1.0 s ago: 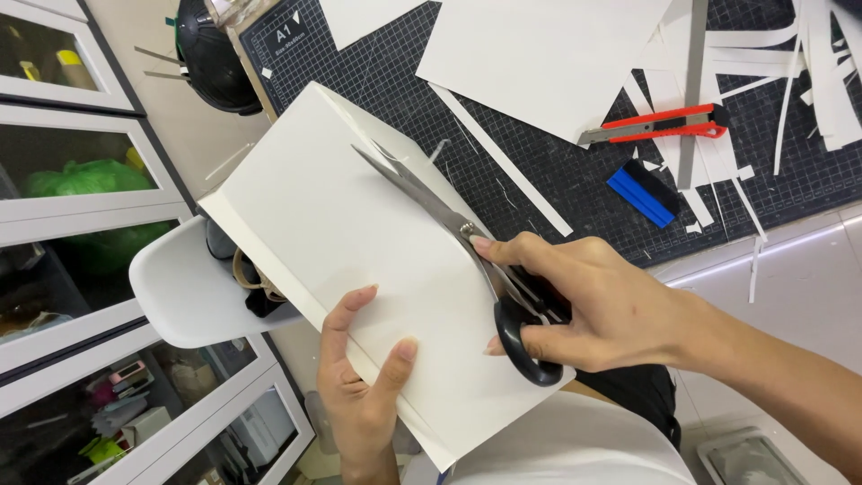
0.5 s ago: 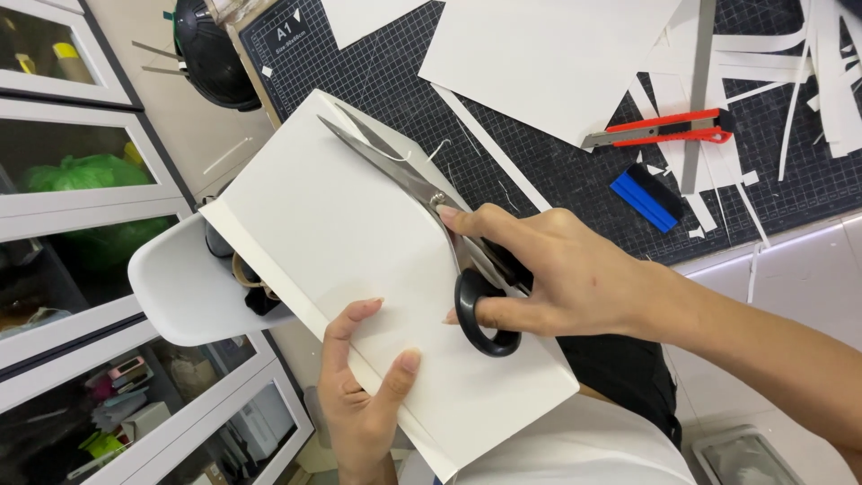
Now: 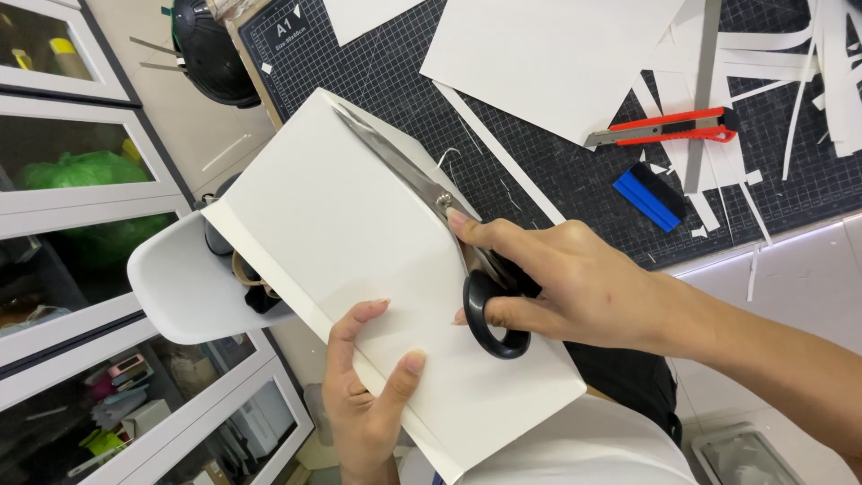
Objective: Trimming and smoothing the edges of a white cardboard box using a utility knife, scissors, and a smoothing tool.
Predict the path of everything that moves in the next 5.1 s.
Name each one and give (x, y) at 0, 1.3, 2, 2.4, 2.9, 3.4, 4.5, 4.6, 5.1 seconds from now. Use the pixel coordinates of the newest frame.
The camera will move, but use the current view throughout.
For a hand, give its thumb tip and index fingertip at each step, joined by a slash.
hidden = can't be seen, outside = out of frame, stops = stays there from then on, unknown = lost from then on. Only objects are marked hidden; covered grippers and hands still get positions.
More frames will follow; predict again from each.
white cardboard box: (387, 273) (388, 275) (384, 280) (373, 299) (358, 316) (349, 310) (339, 317) (340, 321) (340, 326)
black-handled scissors: (450, 218) (435, 190) (626, 43) (635, 66) stops
blue and black squeegee: (651, 197) (651, 197) (651, 197) (644, 202) (310, 157) (302, 208) (375, 400) (347, 335) (326, 341)
left hand: (415, 354)/(381, 312) (412, 353)/(382, 315) (387, 371)/(359, 332) (362, 377)/(330, 306) (339, 380)/(244, 302) (333, 371)/(241, 301) (330, 379)/(246, 308) (335, 382)/(249, 312) (340, 379)/(228, 333)
right hand: (483, 306)/(456, 223) (466, 267)/(440, 197) (648, 83)/(631, 51) (636, 215)/(666, 181) (349, 129)/(336, 47) (365, 191)/(334, 123) (439, 333)/(404, 324) (416, 274)/(387, 242) (397, 238)/(369, 176)

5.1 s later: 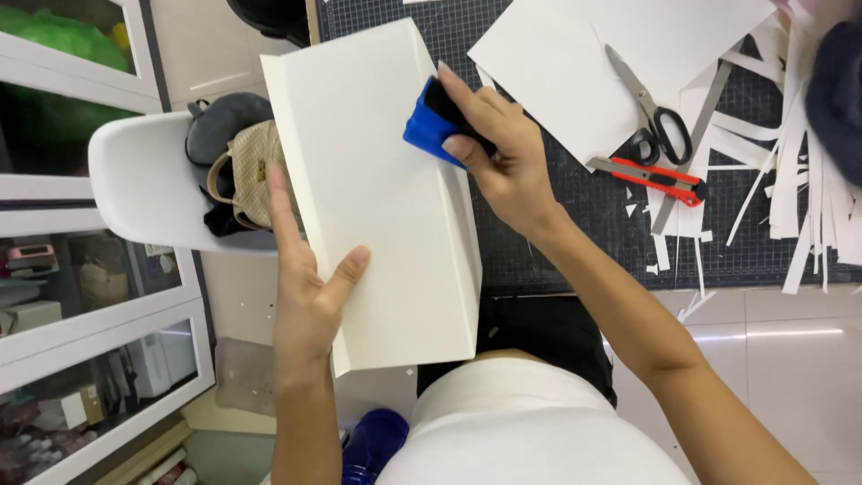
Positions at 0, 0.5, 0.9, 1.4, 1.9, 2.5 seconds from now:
white cardboard box: (377, 195) (369, 205) (370, 204) (374, 206) (367, 155) (407, 137)
blue and black squeegee: (444, 125) (450, 348) (440, 368) (391, 126) (550, 87) (489, 252)
left hand: (365, 239)/(271, 166) (356, 246)/(271, 185) (357, 242)/(282, 180) (354, 246)/(295, 181) (380, 270)/(342, 223) (425, 314)/(422, 286)
right hand: (450, 139)/(448, 75) (480, 314)/(463, 321) (466, 339)/(445, 334) (433, 118)/(412, 85) (557, 68)/(561, 45) (492, 263)/(506, 221)

